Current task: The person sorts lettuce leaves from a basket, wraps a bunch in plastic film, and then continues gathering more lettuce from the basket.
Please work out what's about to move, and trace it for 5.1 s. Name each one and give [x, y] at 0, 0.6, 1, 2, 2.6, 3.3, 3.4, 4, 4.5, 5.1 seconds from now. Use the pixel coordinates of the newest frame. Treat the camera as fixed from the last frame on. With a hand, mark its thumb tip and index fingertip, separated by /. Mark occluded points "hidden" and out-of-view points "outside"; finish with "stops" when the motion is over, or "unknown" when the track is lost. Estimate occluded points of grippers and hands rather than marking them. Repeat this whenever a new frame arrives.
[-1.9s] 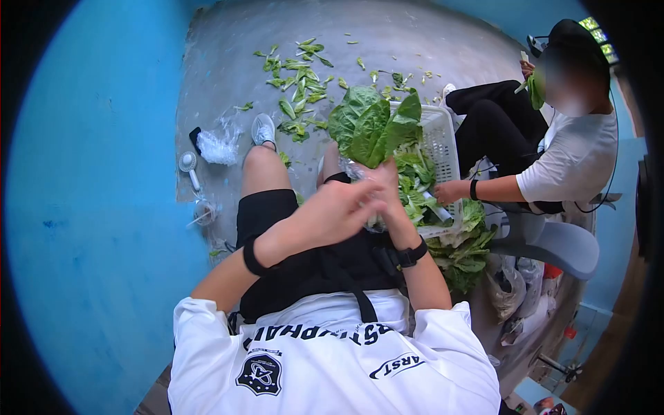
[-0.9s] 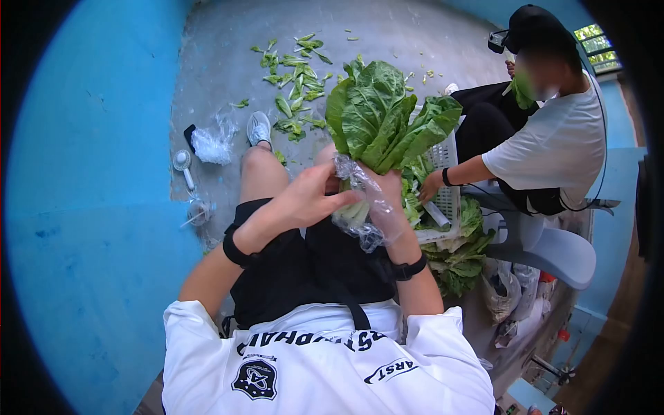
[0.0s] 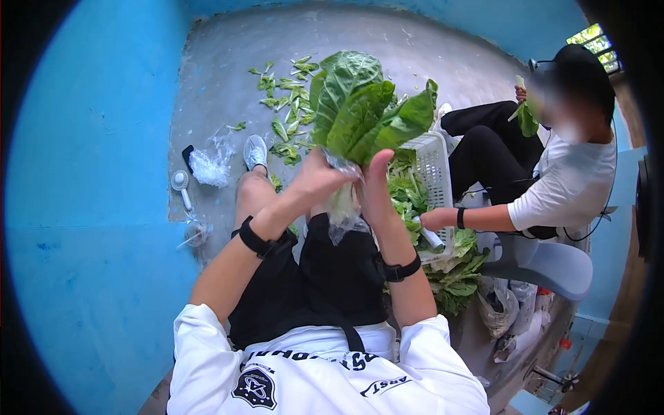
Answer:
bunch of green lettuce: [358, 122] [324, 97] [347, 93] [336, 87] [341, 89] [338, 97] [343, 96] [324, 105] [324, 100] [332, 91]
piece of clear plastic film: [344, 192] [343, 152] [356, 145] [360, 144] [361, 144] [348, 153] [349, 148] [340, 167] [333, 150] [343, 157]
left hand: [361, 173]/[360, 150] [343, 144]/[346, 131] [371, 142]/[370, 129] [358, 127]/[355, 118] [367, 124]/[362, 117] [336, 117]/[358, 130] [328, 122]/[355, 125] [353, 144]/[354, 138] [345, 141]/[342, 133] [338, 147]/[349, 129]
right hand: [389, 152]/[344, 129] [361, 141]/[368, 141] [365, 128]/[375, 127] [391, 135]/[398, 135] [390, 133]/[395, 123] [349, 150]/[358, 140] [360, 148]/[367, 142] [376, 149]/[375, 144] [352, 161]/[356, 149] [361, 146]/[363, 138]

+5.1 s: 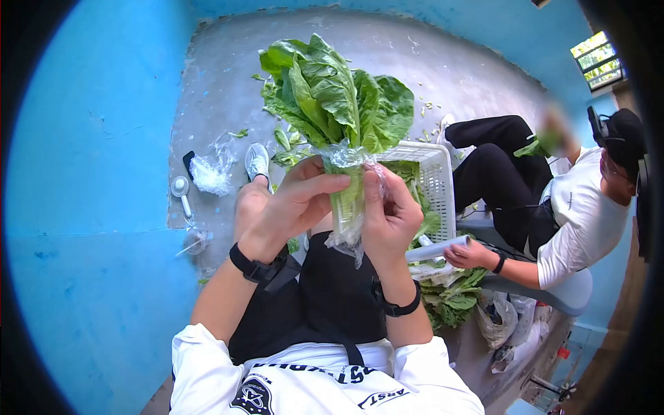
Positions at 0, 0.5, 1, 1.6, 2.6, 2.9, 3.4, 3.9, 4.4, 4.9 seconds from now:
bunch of green lettuce: [337, 114] [311, 117] [314, 117] [313, 114] [279, 111] [261, 116] [243, 113] [299, 106] stops
piece of clear plastic film: [348, 187] [344, 194] [347, 197] [345, 165] [326, 175] [323, 174] [309, 174] [329, 182] [337, 189] [334, 194]
left hand: [342, 178]/[355, 157] [352, 171]/[355, 158] [356, 167]/[356, 159] [346, 157]/[356, 158] [336, 140]/[330, 149] [321, 136]/[315, 145] [305, 131]/[298, 140] [347, 160]/[343, 165] [353, 156]/[347, 170] [354, 159]/[346, 162]
right hand: [367, 176]/[370, 166] [370, 174]/[369, 168] [391, 182]/[390, 178] [346, 201]/[348, 187] [335, 217]/[379, 177] [334, 222]/[340, 198] [346, 232]/[349, 236] [344, 224]/[342, 231] [342, 233]/[351, 227] [345, 227]/[341, 223]

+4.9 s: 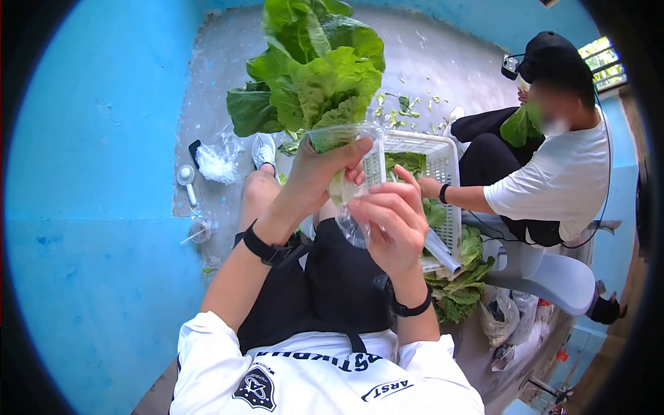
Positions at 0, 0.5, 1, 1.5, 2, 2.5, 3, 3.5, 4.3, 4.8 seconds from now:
bunch of green lettuce: [316, 88] [322, 94] [341, 103] [349, 110] [341, 116] [356, 109] [368, 107] [376, 109] [378, 106] [379, 96]
piece of clear plastic film: [348, 176] [356, 173] [358, 184] [364, 173] [352, 181] [362, 179] [369, 168] [366, 163] [361, 163] [361, 152]
left hand: [368, 141]/[360, 145] [365, 142]/[379, 145] [364, 154]/[384, 153] [378, 173]/[373, 159] [368, 162]/[373, 158] [373, 197]/[361, 170] [377, 172]/[377, 164] [363, 157]/[372, 164] [347, 150]/[367, 154] [356, 145]/[355, 130]
right hand: [357, 210]/[354, 205] [364, 179]/[375, 173] [362, 177]/[357, 160] [356, 182]/[368, 171] [356, 188]/[361, 184] [374, 182]/[378, 184] [389, 174]/[386, 173] [383, 172]/[384, 164] [374, 171]/[379, 164] [365, 183]/[370, 175]

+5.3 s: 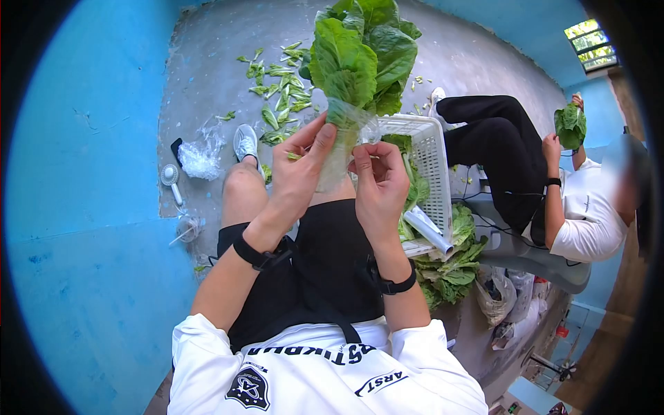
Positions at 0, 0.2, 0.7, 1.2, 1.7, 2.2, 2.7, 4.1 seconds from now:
bunch of green lettuce: [358, 75] [366, 80] [372, 88] [326, 98] [335, 103] [342, 96] [314, 95] [365, 104]
piece of clear plastic film: [344, 133] [349, 136] [344, 138] [319, 153] [328, 173] [333, 170] [323, 152] [352, 156]
left hand: [331, 128]/[333, 113] [330, 128]/[340, 119] [333, 127]/[337, 136] [333, 142]/[333, 146] [316, 139]/[336, 161] [307, 132]/[348, 161] [343, 135]/[344, 136] [381, 175]/[376, 174]
right hand: [360, 151]/[363, 151] [363, 146]/[365, 146] [361, 153]/[364, 152] [342, 176]/[346, 171] [353, 170]/[360, 169] [344, 170]/[350, 166] [342, 169]/[345, 161] [379, 143]/[379, 136]

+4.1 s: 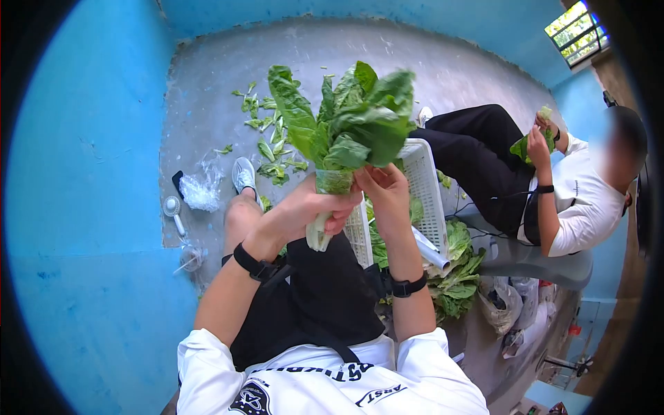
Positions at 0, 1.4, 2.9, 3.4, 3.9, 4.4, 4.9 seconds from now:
bunch of green lettuce: [340, 137] [340, 139] [429, 276] [427, 289] [346, 170] [339, 167] [337, 156]
piece of clear plastic film: [332, 185] [339, 191] [364, 318] [357, 324] [323, 244] [308, 230] [305, 220]
left hand: [357, 199]/[354, 198] [362, 199]/[357, 203] [371, 308]/[382, 289] [362, 289]/[386, 291] [322, 235]/[337, 219] [325, 231]/[299, 191] [328, 234]/[320, 204]
right hand: [357, 170]/[357, 164] [378, 178]/[374, 168] [385, 295]/[372, 263] [385, 296]/[364, 292] [352, 264]/[360, 254] [329, 231]/[336, 230] [339, 208]/[338, 206]

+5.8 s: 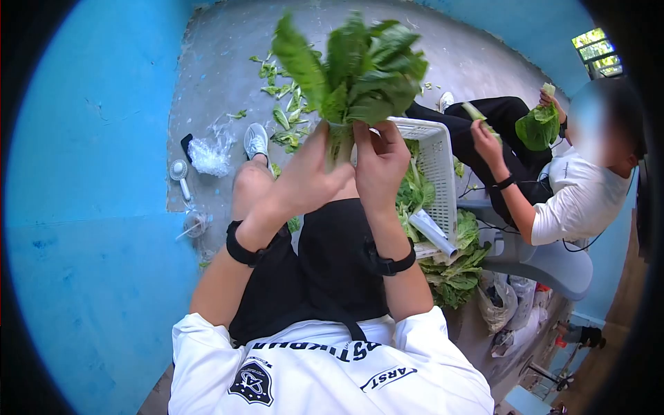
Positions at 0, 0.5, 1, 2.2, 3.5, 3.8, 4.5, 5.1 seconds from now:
bunch of green lettuce: [353, 85] [343, 82] [334, 89] [338, 87] [484, 242] [450, 290] [462, 269] [462, 269]
piece of clear plastic film: [339, 140] [330, 140] [322, 145] [331, 149] [463, 265] [431, 300] hidden hidden
left hand: [357, 159]/[346, 122] [349, 151]/[331, 119] [337, 156]/[343, 147] [352, 166]/[344, 128] [331, 147]/[332, 160] [302, 142]/[310, 159] [342, 160]/[342, 150] [248, 177]/[248, 174]
right hand: [359, 126]/[361, 120] [361, 125]/[360, 121] [354, 126]/[348, 117] [358, 131]/[351, 132] [480, 259]/[475, 253] [444, 297]/[440, 297] [438, 237]/[452, 231] [393, 217]/[400, 210]

